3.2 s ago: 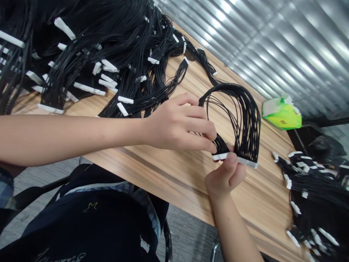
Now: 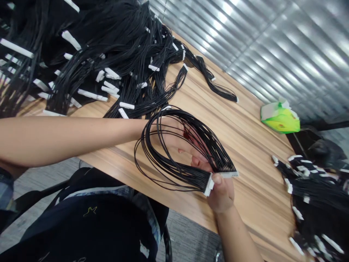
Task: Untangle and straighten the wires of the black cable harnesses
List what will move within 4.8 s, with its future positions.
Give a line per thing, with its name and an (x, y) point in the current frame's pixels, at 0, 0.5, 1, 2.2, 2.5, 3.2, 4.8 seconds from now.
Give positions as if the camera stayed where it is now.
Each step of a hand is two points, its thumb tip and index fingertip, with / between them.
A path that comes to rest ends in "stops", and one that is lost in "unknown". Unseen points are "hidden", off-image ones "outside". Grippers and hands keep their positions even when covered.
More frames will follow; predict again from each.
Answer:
black cable harness with white connectors: (184, 149) (201, 144) (224, 136) (236, 133) (231, 133) (197, 134) (179, 152)

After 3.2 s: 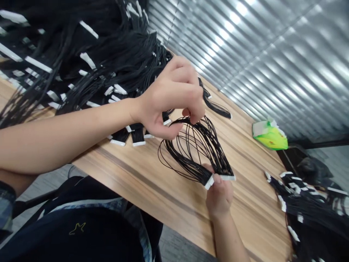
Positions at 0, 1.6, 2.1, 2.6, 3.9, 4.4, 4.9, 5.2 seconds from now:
black cable harness with white connectors: (196, 149) (179, 165) (181, 160) (202, 150) (229, 150) (231, 150) (225, 149) (224, 150)
left hand: (188, 129)/(189, 127) (196, 149)/(196, 145) unknown
right hand: (215, 175)/(202, 177) (208, 187)/(204, 199) (206, 184)/(197, 196) (216, 181)/(210, 185) unknown

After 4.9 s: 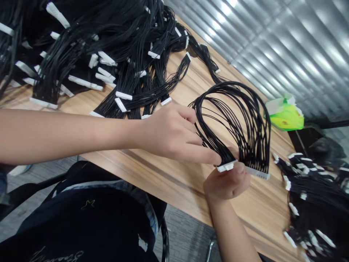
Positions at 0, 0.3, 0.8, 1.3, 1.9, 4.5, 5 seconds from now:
black cable harness with white connectors: (233, 127) (232, 128) (226, 131) (194, 134) (186, 150) (240, 127) (244, 125)
left hand: (209, 148)/(210, 160) (210, 151)/(213, 155) (211, 164)/(180, 139) (208, 74)/(200, 81) (190, 143)/(192, 142) (212, 80)/(212, 91) (207, 78)/(224, 80)
right hand: (230, 160)/(215, 148) (227, 164)/(216, 153) (226, 158)/(216, 163) (211, 167)/(198, 169) (218, 174)/(207, 183) (261, 173)/(242, 183) (238, 167)/(216, 163)

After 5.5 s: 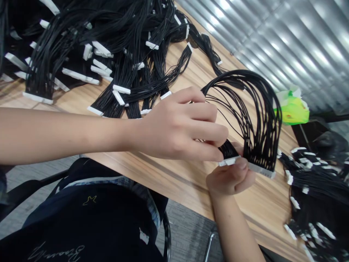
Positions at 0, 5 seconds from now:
black cable harness with white connectors: (243, 120) (250, 123)
left hand: (227, 148)/(215, 157) (204, 130)/(208, 129)
right hand: (235, 158)/(215, 153) (233, 158)/(224, 156)

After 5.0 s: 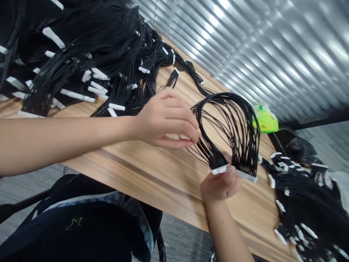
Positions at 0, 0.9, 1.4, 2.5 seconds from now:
black cable harness with white connectors: (226, 135) (209, 135) (216, 129) (189, 156)
left hand: (190, 142)/(193, 141) (202, 156)/(198, 155) (187, 117)/(172, 117) (189, 117)/(187, 134)
right hand: (218, 166)/(211, 164) (209, 164)/(197, 163) (227, 159)/(220, 164) unknown

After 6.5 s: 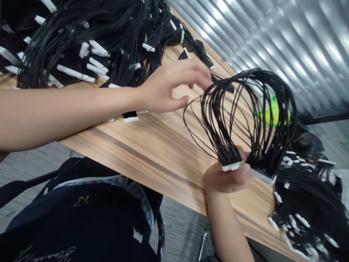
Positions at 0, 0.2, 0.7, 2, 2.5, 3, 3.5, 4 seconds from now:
black cable harness with white connectors: (236, 123) (236, 123) (230, 120) (208, 121) (177, 148) (182, 145) (183, 143) (179, 144)
left hand: (196, 95)/(204, 94) (206, 122)/(207, 115) (216, 143)/(204, 146) (202, 94)/(172, 95) (192, 104)/(187, 108) (186, 123)/(187, 127) (200, 131)/(200, 137) (201, 139)/(189, 141)

